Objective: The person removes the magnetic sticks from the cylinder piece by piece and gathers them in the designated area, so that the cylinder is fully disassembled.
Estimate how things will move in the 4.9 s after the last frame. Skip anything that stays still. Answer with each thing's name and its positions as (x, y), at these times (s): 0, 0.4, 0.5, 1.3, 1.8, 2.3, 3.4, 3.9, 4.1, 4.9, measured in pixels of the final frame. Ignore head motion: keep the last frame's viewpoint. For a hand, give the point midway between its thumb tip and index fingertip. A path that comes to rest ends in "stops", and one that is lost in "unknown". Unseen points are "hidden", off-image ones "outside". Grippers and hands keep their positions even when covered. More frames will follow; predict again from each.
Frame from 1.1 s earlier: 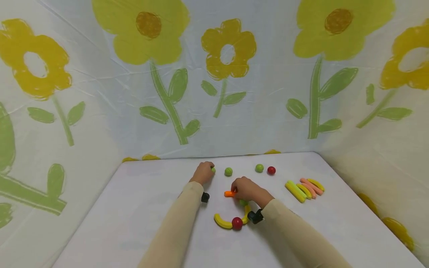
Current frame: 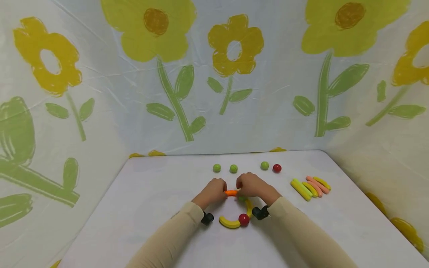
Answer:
orange curved magnetic stick: (231, 193) (228, 196) (227, 198) (197, 183) (172, 189) (169, 191) stops
green magnetic ball: (241, 197) (238, 195) (237, 195) (236, 194) (234, 193) (230, 194) (226, 195) (225, 194) (224, 193) (208, 167)
yellow curved magnetic stick: (249, 208) (249, 204) (248, 203) (246, 204) (245, 202) (242, 201) (233, 195) stops
red magnetic ball: (244, 220) (248, 216) (250, 215) (243, 215) (245, 214) (244, 212) (247, 203) hidden hidden hidden
yellow curved magnetic stick: (229, 224) (236, 226) (240, 226) (231, 223) (233, 223) (236, 225) (250, 216) (247, 213) (240, 210) (241, 211)
left hand: (227, 196) (226, 199) (227, 198) (195, 187) (171, 190) (225, 193) (228, 196) (226, 197) (226, 196) (210, 168)

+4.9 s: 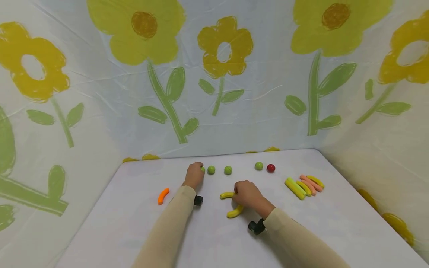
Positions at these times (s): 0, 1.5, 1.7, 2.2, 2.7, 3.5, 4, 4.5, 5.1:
yellow curved magnetic stick: (227, 195) (223, 197) (222, 196) (189, 185) (176, 187) (169, 191) stops
red magnetic ball: hidden (233, 195) (231, 195) (232, 195) (232, 196) (226, 199) (223, 199) (211, 189) hidden
yellow curved magnetic stick: (236, 212) (239, 210) (238, 210) (239, 210) (240, 210) (239, 209) (230, 201) (229, 200) hidden
left hand: (204, 170) (223, 200) (218, 199) (187, 189) (171, 191) (228, 200) (225, 201) (212, 191) unknown

